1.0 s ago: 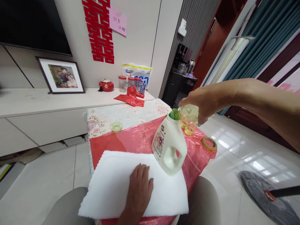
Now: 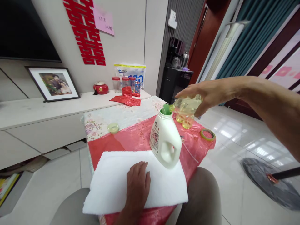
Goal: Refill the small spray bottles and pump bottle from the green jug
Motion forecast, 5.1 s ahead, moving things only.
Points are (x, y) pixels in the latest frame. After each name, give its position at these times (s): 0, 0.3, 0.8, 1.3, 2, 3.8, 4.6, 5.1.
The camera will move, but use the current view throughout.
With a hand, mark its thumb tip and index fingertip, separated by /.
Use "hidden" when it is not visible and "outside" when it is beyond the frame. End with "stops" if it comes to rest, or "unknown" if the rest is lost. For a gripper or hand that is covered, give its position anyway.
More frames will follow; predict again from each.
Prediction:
yellow translucent spray bottle: (187, 106) (214, 118) (228, 152) (236, 176) (245, 205) (168, 219) (126, 141) (125, 137)
grey and peach spray head: hidden (184, 139) (180, 138) (207, 136) (224, 128) (145, 182) (117, 128) (120, 119)
left hand: (144, 172)/(147, 164) (197, 183)/(205, 171) (187, 139)/(186, 139) (206, 138)/(205, 140) (225, 136)/(228, 136) (155, 209)/(154, 189) (131, 136)/(123, 130) (129, 133)/(120, 129)
right hand: (195, 115)/(177, 98) (215, 127)/(206, 108) (236, 156)/(224, 142) (250, 186)/(232, 163) outside/(238, 182) outside/(164, 183) (193, 150)/(194, 140) (186, 123)/(194, 117)

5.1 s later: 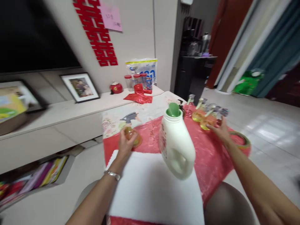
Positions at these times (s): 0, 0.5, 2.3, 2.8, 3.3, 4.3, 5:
yellow translucent spray bottle: (133, 137) (132, 136) (141, 142) (144, 143) stops
grey and peach spray head: (129, 118) (131, 117) hidden (138, 128) stops
ribbed yellow spray bottle: (209, 121) (208, 123) (212, 146) (228, 201) (220, 221) (216, 218) (216, 210)
grey and green spray head: (215, 109) (215, 111) (226, 131) (289, 185) hidden (234, 206) hidden
left hand: (137, 134)/(128, 128) (138, 142)/(126, 132) (149, 126)/(145, 125) (252, 199)/(248, 171) outside/(254, 192) outside/(220, 175) (220, 189)/(224, 157)
right hand: (205, 124)/(217, 116) (200, 123)/(210, 119) (206, 153)/(212, 140) outside/(212, 180) outside/(203, 192) outside/(196, 177) outside/(196, 169)

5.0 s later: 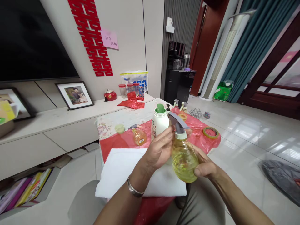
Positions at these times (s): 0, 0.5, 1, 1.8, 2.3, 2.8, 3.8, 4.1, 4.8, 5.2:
ribbed yellow spray bottle: (185, 161) (186, 170) (187, 179) (186, 173) (185, 174) (181, 170) (188, 122) (183, 116) (180, 112) (182, 113)
grey and green spray head: (179, 123) (180, 130) (175, 132) (176, 132) (174, 131) (151, 112) (128, 139) (131, 140) stops
left hand: (176, 133)/(185, 127) (171, 134)/(177, 135) (176, 145)/(179, 132) (166, 139)/(171, 134) (167, 138)/(169, 129) (157, 119)/(156, 116) (132, 139)/(128, 142) (132, 140)/(129, 142) (131, 142)/(130, 143) (131, 142)/(131, 143)

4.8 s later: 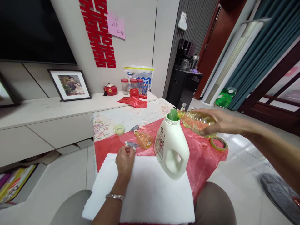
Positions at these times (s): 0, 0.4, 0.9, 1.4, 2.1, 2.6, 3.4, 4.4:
ribbed yellow spray bottle: (199, 122) (201, 124) (203, 123) (204, 123) (204, 122) (205, 121) (204, 118) (201, 107)
right hand: (200, 131)/(187, 114) (202, 133)/(188, 116) (204, 132)/(188, 119) (202, 132)/(191, 123) (203, 131)/(192, 124) (203, 130)/(191, 123) (202, 124)/(192, 123) (185, 106)/(196, 108)

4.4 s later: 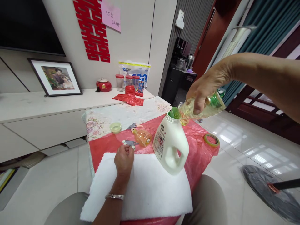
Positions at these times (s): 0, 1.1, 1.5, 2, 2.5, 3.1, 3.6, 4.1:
ribbed yellow spray bottle: (202, 106) (206, 184) (163, 192) (156, 188) (150, 175) (145, 170) (134, 153) (132, 143)
grey and green spray head: (130, 143) (131, 144) (121, 141) (100, 140) (131, 149) (127, 148) (126, 132) (127, 127)
left hand: (129, 147)/(129, 147) (136, 147)/(129, 143) (125, 143)/(124, 143) (105, 143)/(104, 141) (138, 157)/(137, 151) (134, 155)/(134, 151) (129, 139)/(126, 136) (134, 139)/(125, 131)
right hand: (187, 104)/(197, 106) (215, 194)/(197, 153) (164, 198)/(161, 167) (153, 199)/(156, 166) (146, 186)/(151, 156) (141, 182)/(147, 155) (130, 162)/(137, 142) (133, 153)/(136, 136)

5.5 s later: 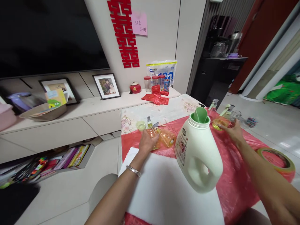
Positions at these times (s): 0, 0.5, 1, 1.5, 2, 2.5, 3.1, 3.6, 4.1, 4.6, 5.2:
ribbed yellow spray bottle: (154, 137) (151, 139) (151, 140) (151, 151) (151, 151) (151, 151) (151, 151) (151, 151) (151, 151) (151, 151) hidden
grey and green spray head: (149, 121) (145, 124) (145, 124) (146, 127) (146, 127) (146, 127) (146, 127) (146, 127) (146, 127) (146, 127) hidden
ribbed yellow spray bottle: (221, 122) (219, 123) (240, 134) outside hidden hidden hidden outside outside outside outside
grey and green spray head: (229, 109) (228, 110) (259, 116) hidden hidden hidden hidden hidden hidden hidden (124, 155)
left hand: (158, 134)/(151, 130) (152, 137)/(149, 137) (153, 140)/(149, 138) (175, 159)/(175, 150) unknown

